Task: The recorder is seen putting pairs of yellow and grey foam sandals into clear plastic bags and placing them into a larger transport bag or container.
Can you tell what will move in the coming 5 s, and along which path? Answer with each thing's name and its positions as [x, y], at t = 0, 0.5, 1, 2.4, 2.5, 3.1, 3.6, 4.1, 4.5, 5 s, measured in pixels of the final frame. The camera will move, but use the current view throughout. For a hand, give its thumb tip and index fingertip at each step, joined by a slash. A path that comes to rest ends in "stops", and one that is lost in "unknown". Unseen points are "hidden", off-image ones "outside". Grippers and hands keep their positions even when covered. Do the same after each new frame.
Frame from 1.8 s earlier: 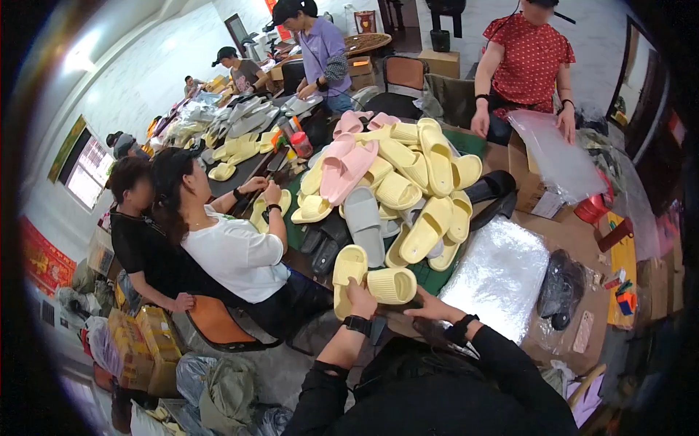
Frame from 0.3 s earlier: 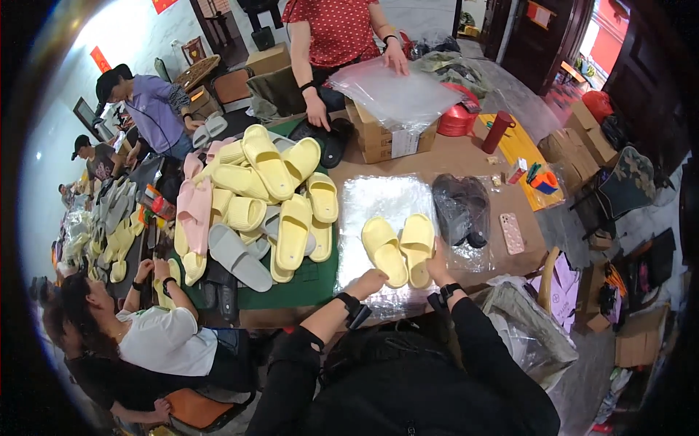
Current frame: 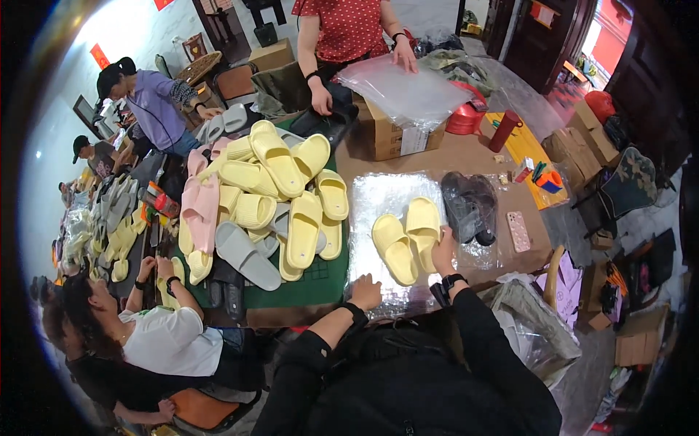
yellow foam sandal: [394, 249] [392, 249] [393, 249] [425, 292] [427, 290] [418, 276] [411, 260] [405, 254] [394, 251] [392, 239]
yellow foam sandal: [424, 233] [409, 236] [417, 231] [478, 267] [480, 263] [477, 256] [469, 248] [453, 247] [435, 243] [437, 232]
clear plastic bag: hidden hidden hidden [395, 228] [395, 228] [402, 234] [414, 243] [406, 245] stops
left hand: [380, 294]/[378, 286] [374, 301]/[377, 289] [372, 299]/[373, 287] [388, 284]/[393, 259] [393, 284]/[399, 260] [400, 295]/[415, 274] [402, 299]/[419, 283] [379, 285]/[382, 256] [377, 289]/[366, 260] [377, 293]/[378, 286]
right hand: [436, 241]/[440, 228] [409, 262]/[405, 256] [402, 255]/[403, 244] [438, 292]/[437, 290] [436, 291]/[437, 288] [426, 287]/[428, 280] [415, 279]/[420, 267] [405, 267]/[413, 258] [401, 279]/[407, 276] [395, 296]/[395, 282]

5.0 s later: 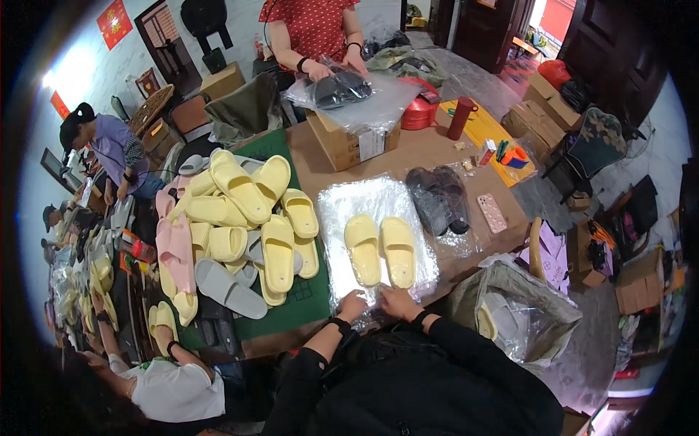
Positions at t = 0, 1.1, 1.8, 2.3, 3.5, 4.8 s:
left hand: [363, 300]/[363, 294] [365, 298]/[361, 300] [366, 299]/[363, 300] [367, 299]/[364, 301] [369, 303]/[364, 305] [371, 306]/[362, 308]
right hand: [381, 301]/[379, 287] [399, 295]/[401, 288] [378, 299]/[373, 289] [379, 301]/[371, 288] [396, 284]/[398, 272] [393, 286]/[395, 281]

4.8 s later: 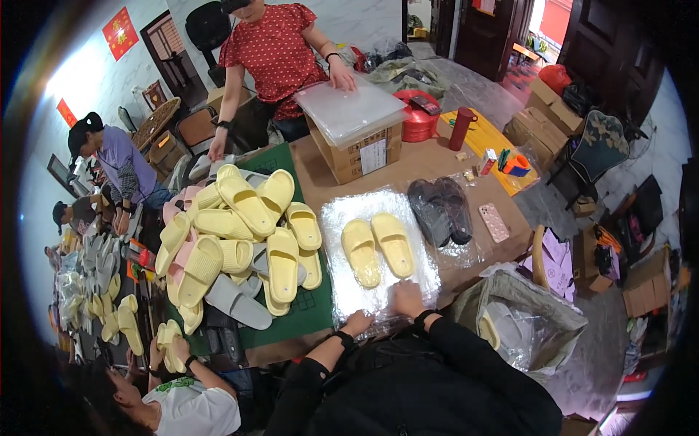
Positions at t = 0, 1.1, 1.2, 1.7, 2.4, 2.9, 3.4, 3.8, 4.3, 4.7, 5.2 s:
yellow foam sandal: [360, 253] [360, 253] [360, 253] [368, 255] [376, 262] [372, 264] [377, 249] [388, 212] [405, 190] stops
yellow foam sandal: [392, 244] [392, 244] [392, 244] [395, 246] [400, 249] [397, 250] [403, 233] [420, 216] [439, 181] stops
clear plastic bag: [378, 254] [378, 255] [376, 255] [381, 258] [386, 259] [385, 262] [394, 244] [411, 207] [429, 198] stops
left hand: [374, 317]/[365, 319] [374, 316]/[367, 320] [373, 316]/[368, 317] [392, 294]/[389, 298] [409, 308]/[407, 306] [398, 307]/[394, 307] [380, 312]/[380, 303] [376, 316]/[375, 299] [377, 321]/[379, 303] [374, 318]/[377, 305] [329, 273]/[328, 257]
right hand: [396, 297]/[398, 292] [384, 308]/[384, 297] [382, 307]/[385, 305] [408, 304]/[402, 313] [401, 285]/[396, 289] [399, 288]/[397, 291] [407, 242]/[403, 242] [429, 179]/[430, 166] [450, 211]/[445, 214] [397, 272]/[397, 266] [383, 310]/[379, 293]

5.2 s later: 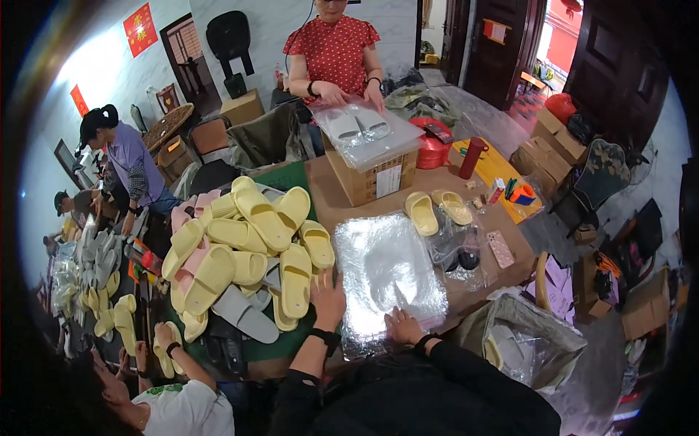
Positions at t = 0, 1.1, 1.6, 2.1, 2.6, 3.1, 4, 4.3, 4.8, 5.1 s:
yellow foam sandal: [295, 280] [323, 255] [361, 252] [386, 270] [386, 274] [393, 278] [413, 288] [408, 278] stops
yellow foam sandal: hidden hidden [320, 244] [366, 252] [357, 262] [359, 282] [381, 298] stops
left hand: [341, 291]/[340, 275] [320, 278]/[310, 267] [355, 280]/[345, 268] [375, 293]/[365, 280] [359, 293]/[352, 284] [366, 304]/[363, 293] [376, 319]/[371, 314] [375, 332]/[375, 321] stops
right hand: [390, 331]/[386, 314] [393, 333]/[388, 314] [393, 334]/[388, 314] [396, 302]/[392, 286] [392, 293]/[390, 278] [403, 293]/[396, 281] [422, 297]/[427, 290] [418, 283]/[424, 270] [393, 299]/[393, 293] [385, 303]/[383, 294]

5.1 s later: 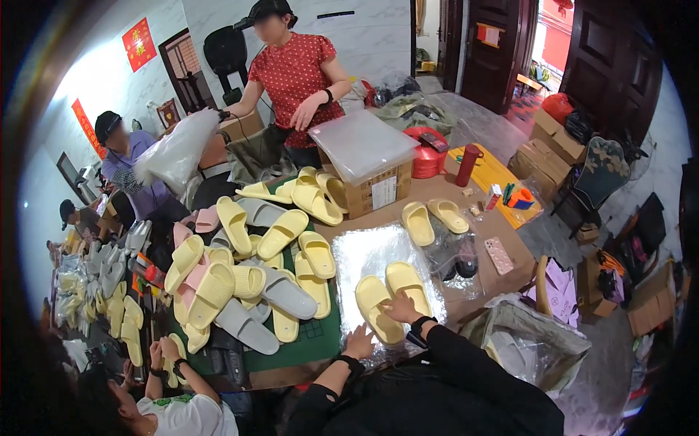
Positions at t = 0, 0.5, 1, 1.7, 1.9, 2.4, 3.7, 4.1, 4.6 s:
yellow foam sandal: [407, 291] [405, 295] [418, 303] [406, 328] [408, 332] [412, 337] [426, 304] [416, 292] [419, 297]
yellow foam sandal: [379, 308] [385, 311] [407, 318] [410, 345] [413, 347] [415, 351] [397, 319] [386, 303] [390, 305]
left hand: [373, 346]/[374, 331] [371, 345]/[379, 332] [379, 341]/[382, 325] [379, 327]/[373, 308] [379, 326]/[376, 307] [371, 322]/[369, 303] [391, 326]/[395, 309] [398, 332]/[405, 315] [382, 330]/[368, 307]
right hand: [383, 313]/[381, 304] [391, 311]/[390, 302] [418, 316]/[414, 307] [418, 337]/[409, 333] [421, 340]/[412, 335] [424, 341]/[415, 337] [407, 326]/[412, 321] [400, 319]/[400, 305] [395, 316]/[403, 304]

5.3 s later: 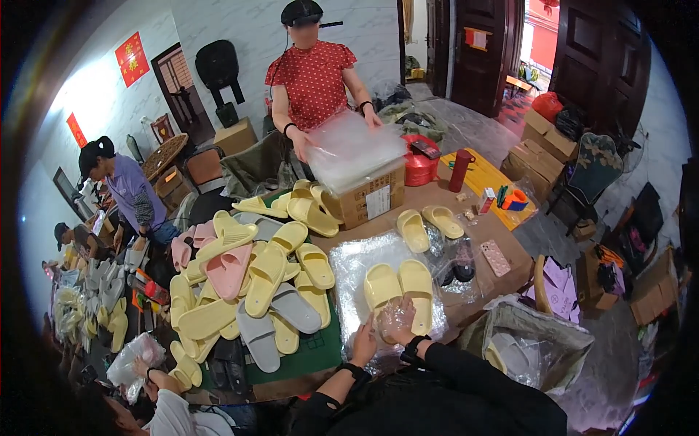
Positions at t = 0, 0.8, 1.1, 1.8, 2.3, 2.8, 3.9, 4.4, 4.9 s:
yellow foam sandal: [416, 294] [403, 300] [403, 300] [403, 300] [403, 300] [403, 300] [409, 300] [441, 222] [455, 225]
yellow foam sandal: [384, 300] [372, 302] [372, 302] [372, 302] [372, 302] [372, 302] [384, 309] [412, 223] hidden
clear plastic bag: [390, 296] [388, 301] [385, 300] [388, 298] [391, 296] [397, 293] [403, 302] [426, 218] [458, 221]
stack of clear plastic bags: [135, 363] [135, 363] [135, 363] [135, 363] [135, 363] [337, 313] [334, 308] [347, 293] [393, 269]
left hand: [369, 337]/[371, 313] [376, 344]/[367, 341] [370, 347]/[367, 345] [373, 339]/[373, 340] [384, 347]/[382, 351] [329, 304]/[298, 287] [307, 302]/[305, 300] [300, 290]/[295, 276] [362, 273]/[364, 271]
right hand: [385, 314]/[393, 298] [390, 348]/[396, 348] [388, 350]/[389, 343] [400, 341]/[404, 334] [411, 327]/[412, 316] [407, 303]/[400, 303] [400, 297]/[397, 290] [440, 189]/[434, 180] [448, 202]/[440, 201]

